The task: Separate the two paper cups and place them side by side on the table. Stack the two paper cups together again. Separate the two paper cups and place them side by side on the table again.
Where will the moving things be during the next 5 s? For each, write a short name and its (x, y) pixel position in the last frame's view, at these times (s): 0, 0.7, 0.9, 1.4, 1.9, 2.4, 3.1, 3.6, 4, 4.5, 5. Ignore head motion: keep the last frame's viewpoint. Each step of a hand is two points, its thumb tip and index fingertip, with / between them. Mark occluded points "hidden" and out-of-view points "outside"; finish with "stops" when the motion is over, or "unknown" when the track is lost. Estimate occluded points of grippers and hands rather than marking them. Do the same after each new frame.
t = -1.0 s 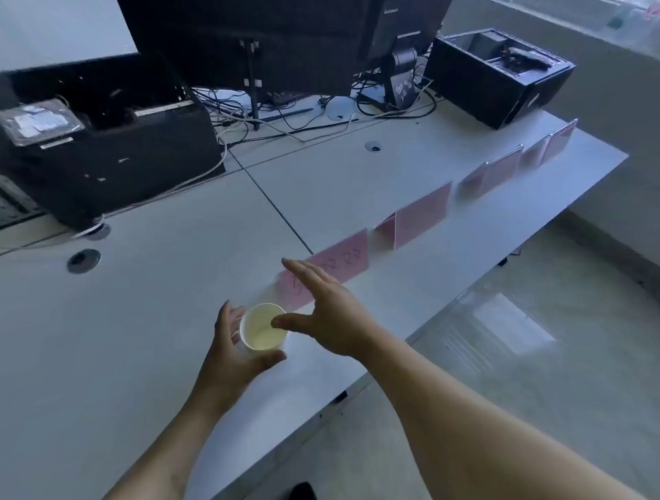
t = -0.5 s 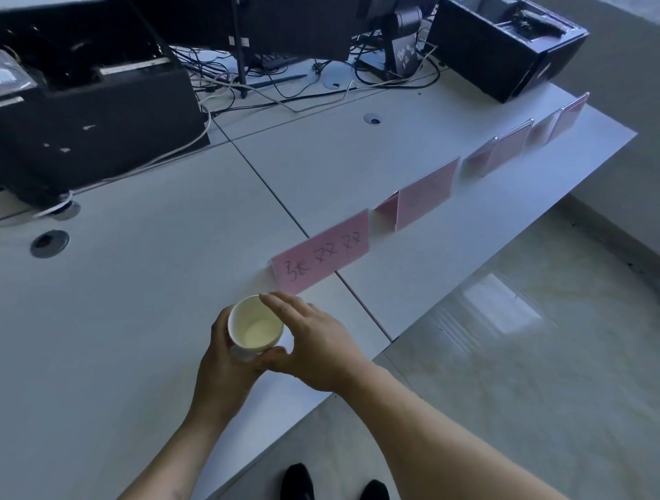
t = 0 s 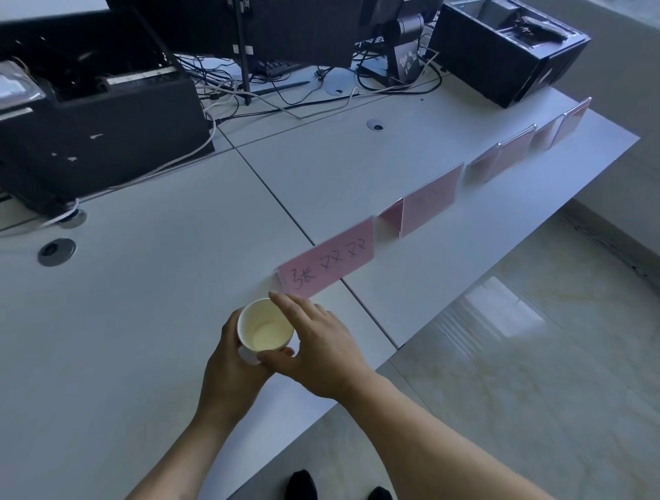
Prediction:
white paper cup: (266, 326) (300, 171) (324, 179) (313, 213) (307, 218) stops
white paper cup: hidden (241, 272) (236, 245) (265, 197) (269, 195) (306, 160) (384, 133) (437, 74) (412, 132) (397, 168) (398, 168)
white paper cup: hidden hidden hidden hidden hidden hidden hidden (392, 129) (385, 121) (390, 137) (412, 121)
white paper cup: (263, 338) (240, 277) (237, 248) (269, 198) (273, 194) (309, 160) (384, 138) (398, 129) (390, 122) (398, 134) (419, 121)
left hand: (287, 353)/(259, 306) (270, 296)/(228, 251) (269, 265)/(224, 225) (298, 208)/(249, 179) (299, 205)/(255, 176) (336, 173)/(292, 139) (403, 155)/(377, 114) (423, 135)/(383, 115) (413, 130)/(374, 108) (420, 145)/(385, 119) (447, 124)/(397, 107)
right hand: (257, 351)/(271, 287) (296, 186)/(329, 126) (320, 188)/(336, 144) (316, 216)/(316, 185) (310, 226)/(309, 186) (326, 138)/(333, 80) (398, 136)/(388, 93) (448, 70)/(447, 19) (418, 132)/(417, 95) (404, 171)/(399, 140) (441, 93)/(434, 74)

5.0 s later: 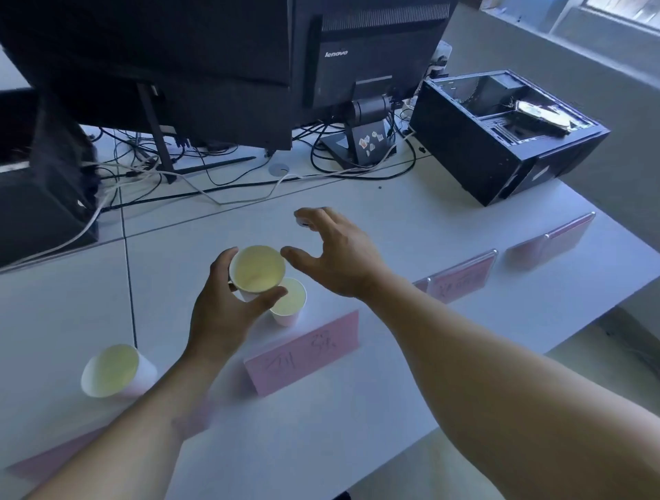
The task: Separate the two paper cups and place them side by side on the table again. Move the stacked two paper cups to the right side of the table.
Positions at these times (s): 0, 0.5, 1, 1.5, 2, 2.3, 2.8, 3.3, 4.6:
white paper cup: (257, 269) (314, 255) (362, 227) (436, 170) (446, 214) (439, 228) (439, 233) (474, 228) hidden
white paper cup: (257, 275) (311, 263) (354, 241) (395, 220) (407, 208) (413, 212) (419, 214) (465, 196) (560, 189)
left hand: (288, 288)/(240, 248) (335, 285)/(297, 230) (379, 262)/(348, 207) (417, 237)/(377, 194) (429, 222)/(383, 185) (434, 228)/(391, 190) (440, 230)/(397, 191) (485, 213)/(442, 170) (542, 203)/(505, 160)
right hand: (283, 246)/(297, 209) (307, 274)/(311, 222) (357, 242)/(368, 183) (441, 172)/(452, 122) (445, 218)/(457, 179) (440, 233)/(449, 196) (435, 239)/(446, 202) (468, 200)/(463, 163) (559, 198)/(566, 165)

